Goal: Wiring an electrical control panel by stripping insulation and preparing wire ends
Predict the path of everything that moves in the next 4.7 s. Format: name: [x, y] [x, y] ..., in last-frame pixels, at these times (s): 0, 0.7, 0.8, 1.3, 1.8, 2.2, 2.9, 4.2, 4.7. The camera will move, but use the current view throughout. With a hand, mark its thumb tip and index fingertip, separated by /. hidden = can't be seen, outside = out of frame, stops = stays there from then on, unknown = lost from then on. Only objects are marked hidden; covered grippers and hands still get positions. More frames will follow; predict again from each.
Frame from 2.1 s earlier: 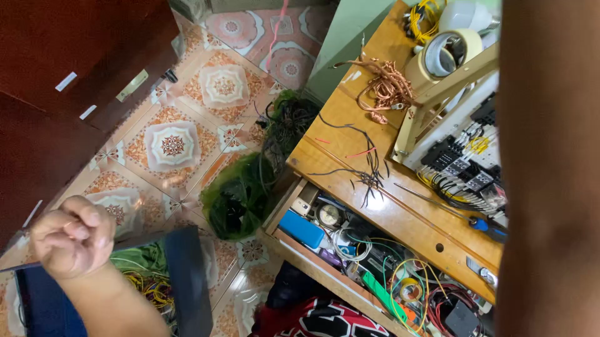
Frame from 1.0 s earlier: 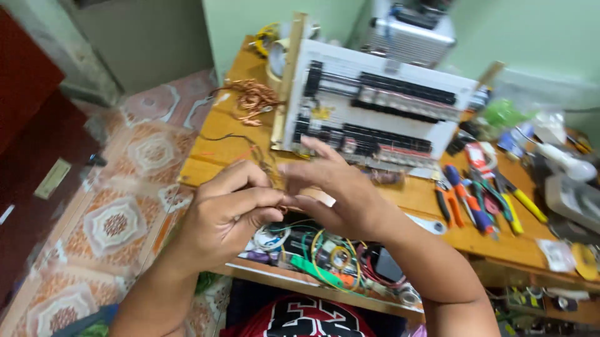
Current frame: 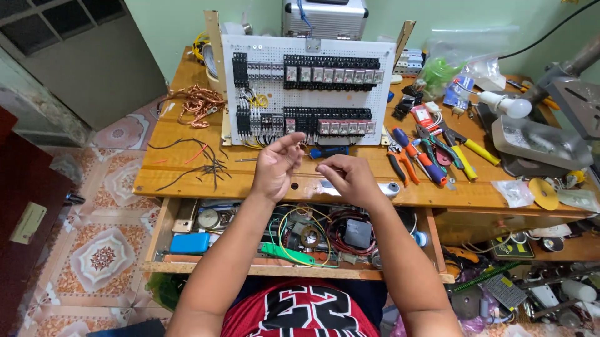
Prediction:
small coil of thin copper wire: [304, 150] [311, 161] [304, 152] [312, 157] [326, 167] [310, 162] [319, 169] [310, 159] [330, 174]
left hand: [300, 148]/[302, 133] [317, 162]/[312, 153] [308, 151]/[302, 145] [318, 158]/[309, 152] [323, 169]/[324, 162] [312, 156]/[308, 146] [319, 169]/[322, 148] [309, 156]/[294, 149] [333, 179]/[321, 175]
right hand: [320, 168]/[315, 169] [326, 164]/[324, 162] [314, 175]/[313, 173] [319, 168]/[319, 167] [334, 158]/[335, 156] [319, 173]/[317, 173] [325, 171]/[322, 169] [318, 172]/[318, 171] [333, 158]/[333, 156]

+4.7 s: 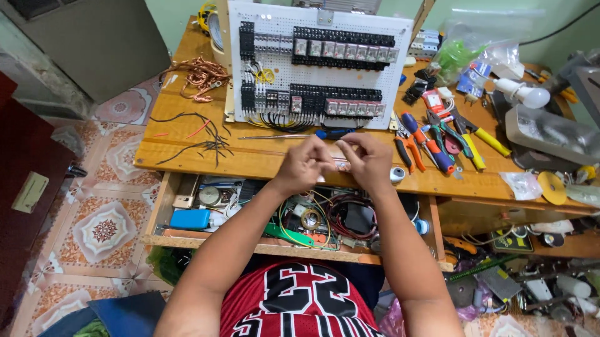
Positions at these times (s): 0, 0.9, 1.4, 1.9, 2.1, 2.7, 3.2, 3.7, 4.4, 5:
small coil of thin copper wire: [336, 159] [304, 130] [320, 139] [341, 159] [337, 157] [338, 157] [338, 158] [316, 137] [325, 152] [338, 156]
left hand: [339, 164]/[326, 159] [305, 130]/[304, 120] [318, 143]/[319, 138] [331, 159]/[342, 162] [335, 159]/[342, 159] [335, 160]/[338, 154] [337, 166]/[338, 163] [316, 137]/[316, 136] [321, 146]/[324, 150] [334, 158]/[332, 162]
right hand: [339, 143]/[340, 140] [330, 155]/[329, 156] [337, 148]/[337, 145] [345, 140]/[344, 141] [343, 138]/[343, 140] [345, 137]/[344, 138] [345, 137]/[345, 138] [330, 151]/[330, 151] [338, 156]/[334, 155] [344, 152]/[340, 151]

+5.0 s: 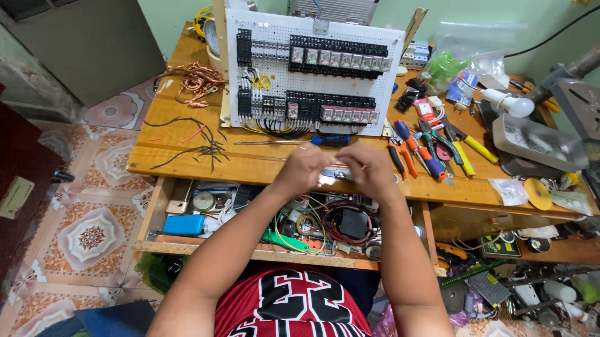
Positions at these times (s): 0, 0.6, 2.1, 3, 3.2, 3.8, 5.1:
small coil of thin copper wire: [333, 162] [315, 157] [315, 157] [319, 155] [317, 156] [319, 159] [328, 154]
left hand: [328, 165]/[327, 168] [316, 146]/[314, 147] [317, 147]/[315, 149] [318, 148]/[318, 149] [316, 151]/[318, 150] [318, 159]/[321, 156] [330, 157]/[329, 151]
right hand: [339, 158]/[335, 157] [323, 162]/[318, 157] [320, 159]/[321, 158] [320, 155]/[320, 154] [319, 158]/[321, 156] [320, 158]/[324, 158] [328, 152]/[331, 153]

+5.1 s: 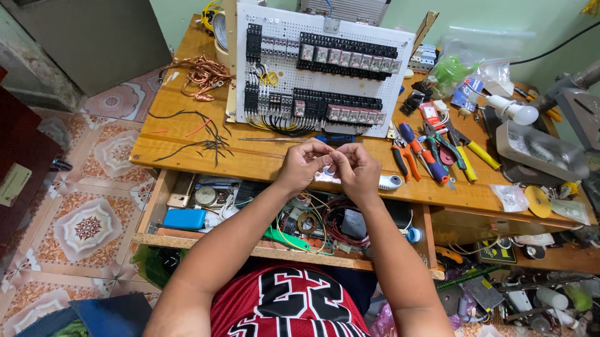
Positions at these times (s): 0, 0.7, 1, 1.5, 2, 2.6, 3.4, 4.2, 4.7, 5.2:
small coil of thin copper wire: [333, 154] [332, 151] [329, 156] [331, 154] [330, 154] [268, 98] [181, 74] [197, 79] hidden hidden
left hand: [335, 156]/[334, 151] [336, 161]/[333, 144] [333, 160]/[327, 137] [333, 158]/[331, 145] [333, 155]/[335, 148] [263, 103]/[267, 98] [182, 75]/[183, 73] [202, 86]/[197, 76] [119, 111]/[120, 115] unknown
right hand: [334, 151]/[336, 152] [331, 151]/[334, 144] [329, 154]/[328, 147] [336, 149]/[335, 149] [337, 150]/[337, 147] [387, 162]/[385, 152] [407, 252]/[405, 249] [401, 248]/[397, 251] [437, 235]/[445, 221] [436, 182]/[433, 168]

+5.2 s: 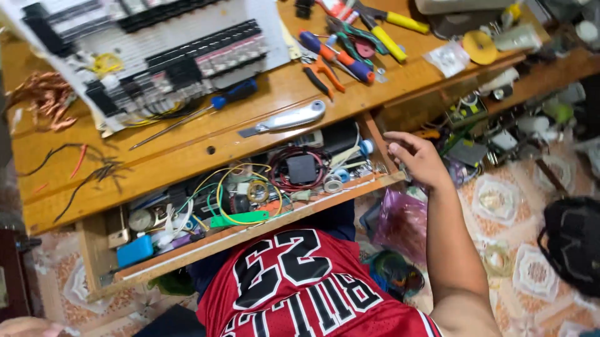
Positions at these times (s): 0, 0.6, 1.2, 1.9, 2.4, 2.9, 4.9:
long partly stripped yellow wire: hidden hidden hidden [416, 223] [417, 214] [380, 177] [380, 163]
right hand: [391, 146]/[387, 133] [408, 212]/[402, 207] [416, 236]/[413, 222] [426, 222]/[426, 218] [443, 217]/[444, 213] [449, 186]/[452, 180] [387, 153]/[395, 169]

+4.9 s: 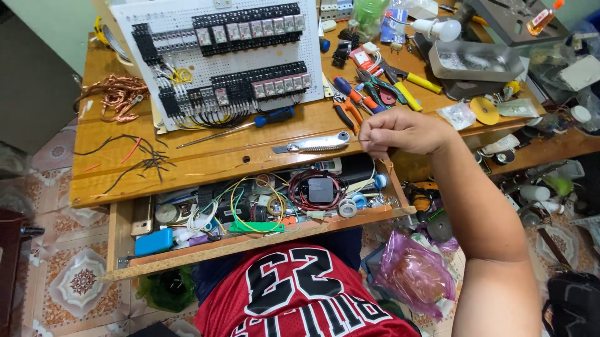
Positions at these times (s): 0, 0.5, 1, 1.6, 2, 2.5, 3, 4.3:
long partly stripped yellow wire: [362, 143] [340, 136] [199, 207] [232, 180] [249, 202] [314, 178] [283, 188] [307, 178]
right hand: [367, 132]/[378, 148] [348, 127]/[342, 124] [338, 146]/[337, 137] [271, 176]/[276, 171] [423, 107]/[426, 114] [543, 142]/[538, 150] [482, 124]/[489, 130] [371, 163]/[381, 163]

